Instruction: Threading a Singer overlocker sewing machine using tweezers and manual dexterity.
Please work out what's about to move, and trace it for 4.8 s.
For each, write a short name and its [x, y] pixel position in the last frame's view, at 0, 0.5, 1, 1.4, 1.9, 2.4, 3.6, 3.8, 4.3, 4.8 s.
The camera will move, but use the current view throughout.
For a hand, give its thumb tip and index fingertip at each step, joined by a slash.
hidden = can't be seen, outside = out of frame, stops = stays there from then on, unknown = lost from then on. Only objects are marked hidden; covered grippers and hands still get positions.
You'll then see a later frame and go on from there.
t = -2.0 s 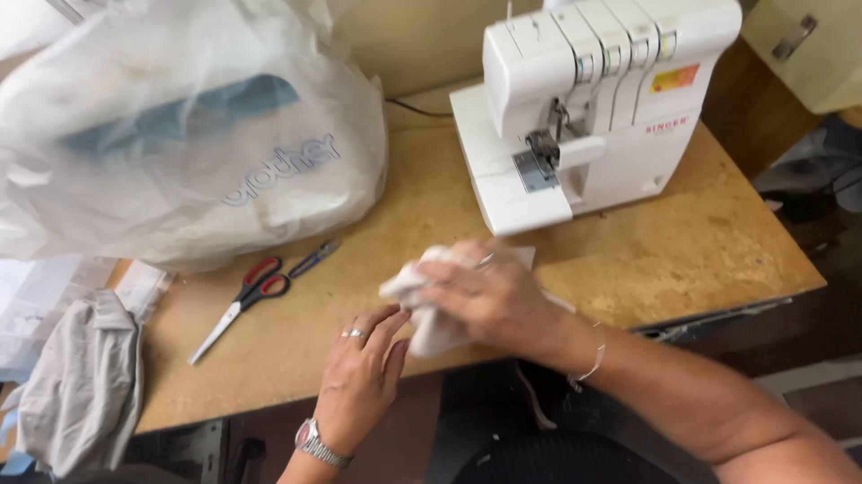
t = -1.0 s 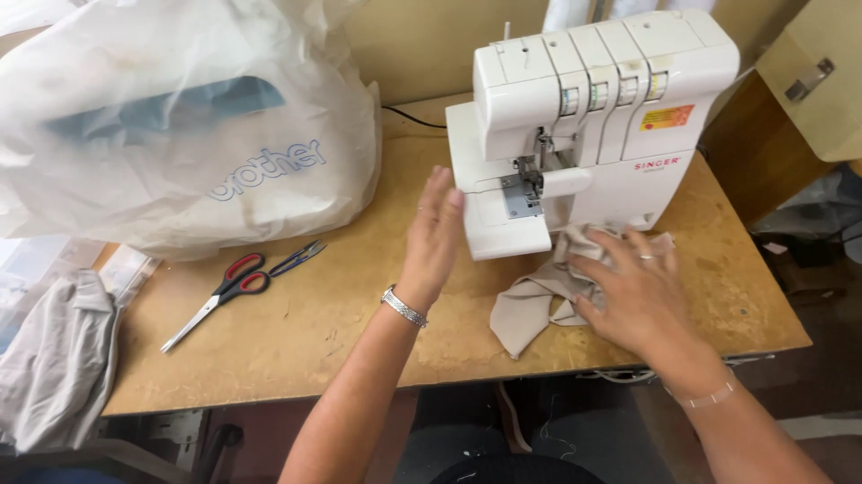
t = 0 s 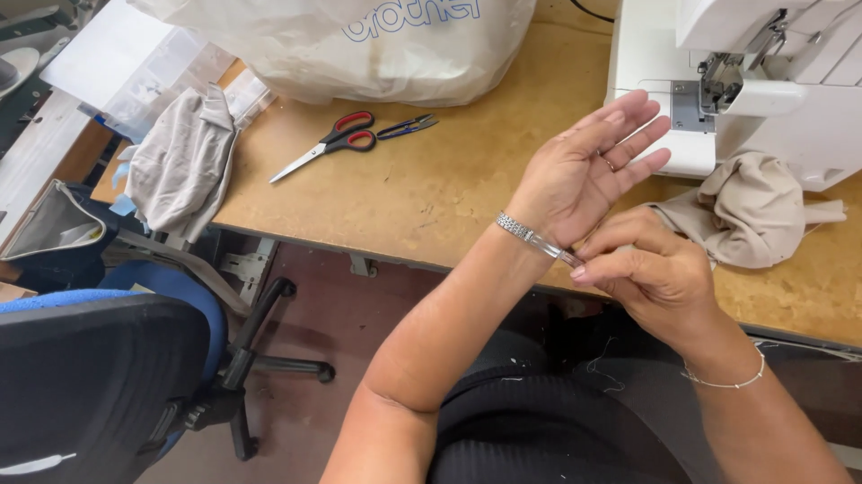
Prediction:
left hand: [622, 118]/[644, 101] [667, 165]/[693, 153] [625, 124]/[643, 104] [613, 136]/[628, 113] [666, 160]/[694, 151] [653, 160]/[689, 158] [517, 163]/[522, 161] [489, 215]/[496, 209] [438, 242]/[442, 239] [447, 212]/[449, 208]
right hand: [582, 265]/[576, 278] [556, 279]/[582, 259] [570, 242]/[583, 234] [565, 259]/[578, 248] [560, 256]/[575, 248] [568, 256]/[594, 253] outside outside [669, 83]/[650, 87] [796, 208]/[787, 213]

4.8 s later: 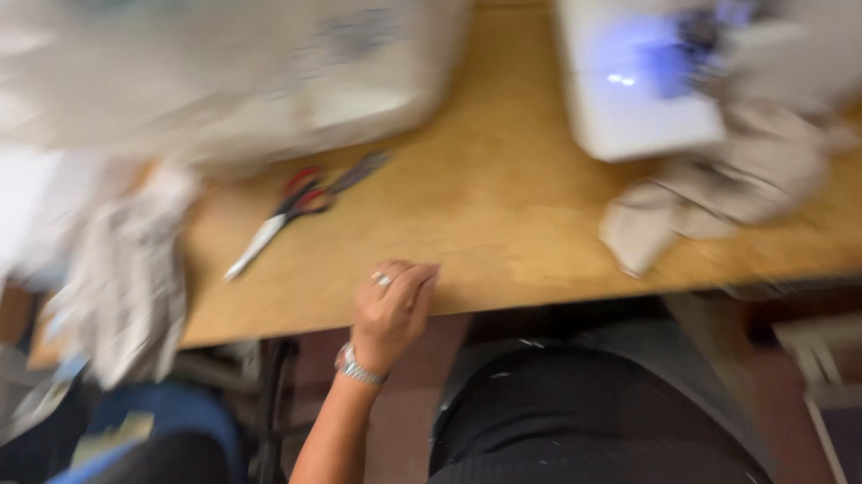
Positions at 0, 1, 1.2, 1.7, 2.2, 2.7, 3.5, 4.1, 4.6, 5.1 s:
thin beige thread strand: [601, 66] [601, 66] [601, 66] [668, 34] [636, 64] [561, 225] [665, 92] [654, 147] [556, 294] [509, 176]
left hand: [436, 274]/[438, 268] [569, 286]/[574, 285] [624, 185]/[618, 189] [671, 39]/[659, 49] [616, 79]/[603, 91] [499, 367]/[479, 380] [669, 96]/[643, 89] [629, 153]/[644, 167] [504, 346]/[509, 359] [456, 208]/[458, 213]

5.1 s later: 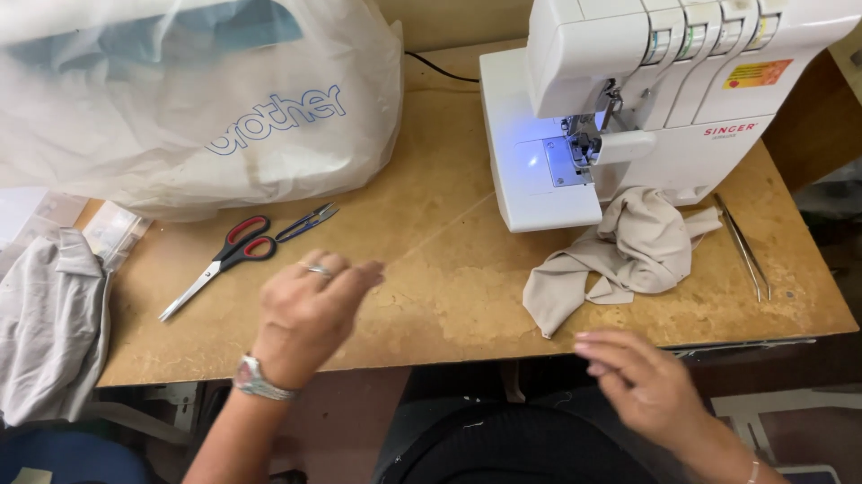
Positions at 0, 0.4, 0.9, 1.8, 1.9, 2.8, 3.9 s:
metal tweezers: [743, 247] [743, 247] [743, 247] [737, 240] [771, 230] [451, 129] [443, 127]
thin beige thread strand: [431, 239] [342, 306] stops
thin beige thread strand: hidden hidden [552, 146] [466, 232] [459, 241] [475, 255] [474, 252]
left hand: [376, 266]/[377, 271] [373, 279]/[344, 285] [545, 152]/[544, 149] [439, 255]/[432, 258] [429, 268]/[425, 266] [450, 282]/[452, 282] [450, 280]/[451, 280]
right hand: [593, 370]/[576, 351] [674, 316]/[674, 301] [657, 305]/[662, 291] [743, 245]/[753, 241] [772, 237]/[777, 239] [502, 117]/[489, 128] [471, 126]/[470, 137]

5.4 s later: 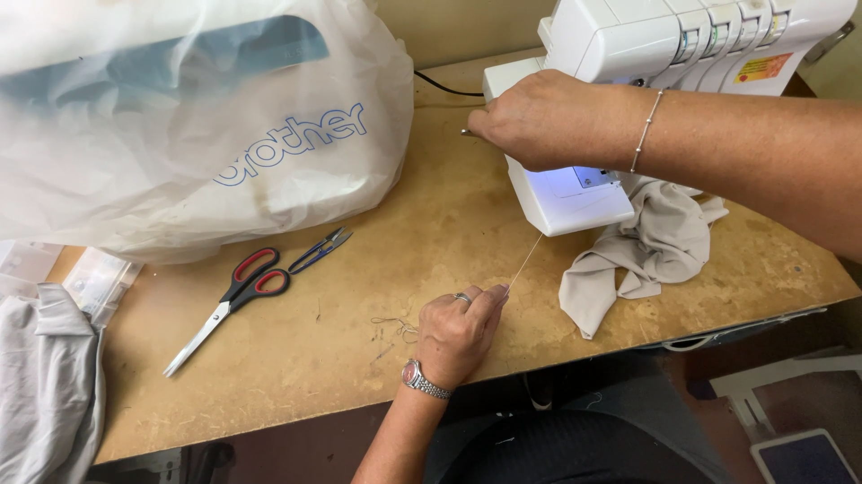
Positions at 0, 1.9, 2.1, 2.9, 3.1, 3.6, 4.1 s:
metal tweezers: [471, 132] hidden [741, 314] [756, 303] [735, 280] [716, 247] [690, 236]
thin beige thread strand: [525, 261] [527, 245] [527, 245] [612, 223] [591, 181] [612, 169] [615, 163]
left hand: [495, 291]/[500, 292] [511, 301]/[481, 263] [531, 269]/[523, 255] [620, 214]/[605, 218] [594, 178]/[567, 188] [615, 162]/[584, 186] [621, 157]/[584, 178]

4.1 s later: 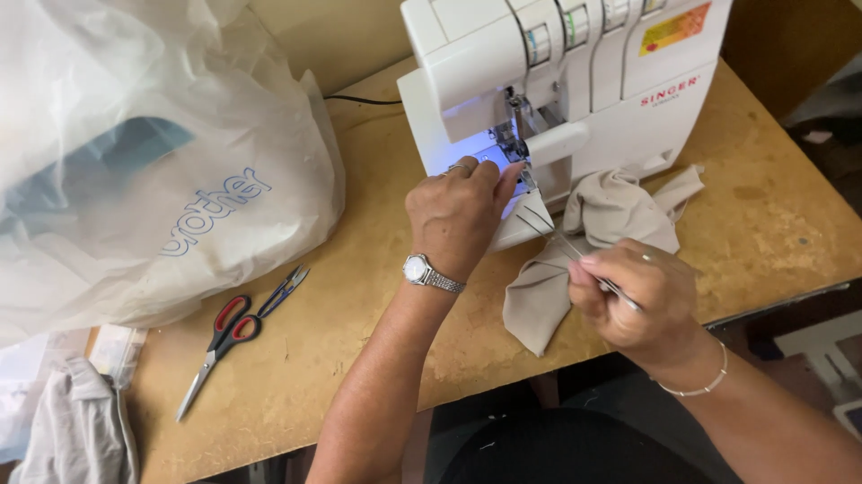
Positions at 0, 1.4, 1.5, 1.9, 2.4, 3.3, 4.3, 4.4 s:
beige fabric scrap: [599, 235] [599, 235] [599, 235] [599, 235] [599, 235] [599, 235] [570, 271] [565, 268]
metal tweezers: [582, 258] [485, 225] [475, 229] [459, 344] [440, 380] [654, 219] [662, 210] [662, 210]
thin beige thread strand: [524, 168] [489, 168] [487, 169] [454, 165] [456, 158] [391, 176] [447, 206] [444, 211]
left hand: [518, 167]/[483, 197] [477, 175]/[475, 172] [472, 180]/[471, 180] [408, 177]/[413, 182] [414, 157]/[415, 161] [283, 188]/[292, 188] [366, 224]/[395, 266] [403, 226]/[415, 255]
right hand: [577, 274]/[590, 259] [499, 236]/[486, 238] [496, 244]/[485, 244] [510, 362]/[502, 366] [502, 409]/[488, 410] [719, 239]/[702, 215] [575, 254]/[579, 237] [556, 265]/[559, 253]

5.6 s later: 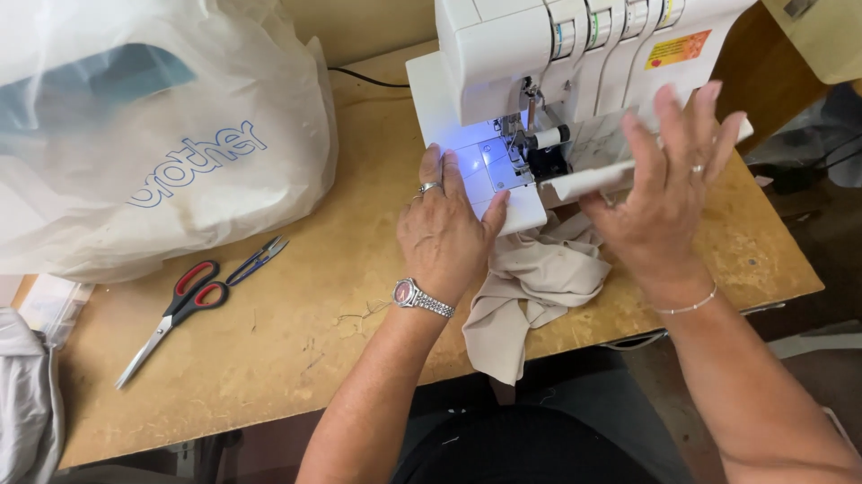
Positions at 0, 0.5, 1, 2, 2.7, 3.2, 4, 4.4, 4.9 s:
white overlocker front cover: [636, 161] [639, 226] [639, 228] [634, 226] [641, 226] stops
thin beige thread strand: [469, 145] [446, 151] [408, 132] [293, 228] [378, 239] [446, 176] [423, 168] [422, 173] [422, 183]
left hand: [502, 194]/[447, 157] [416, 167]/[403, 185] [346, 125]/[326, 165] [34, 359]/[38, 349] [199, 259]/[200, 253] [450, 184]/[436, 202] [420, 169]/[423, 184] [422, 177]/[422, 194] [411, 213]/[408, 212]
right hand: [564, 193]/[626, 111] [637, 248]/[622, 235] [640, 252]/[614, 247] [622, 270]/[631, 269] [618, 286]/[643, 272] [653, 282]/[682, 276] [668, 279]/[692, 269] [665, 272]/[685, 260] [681, 283]/[701, 250]

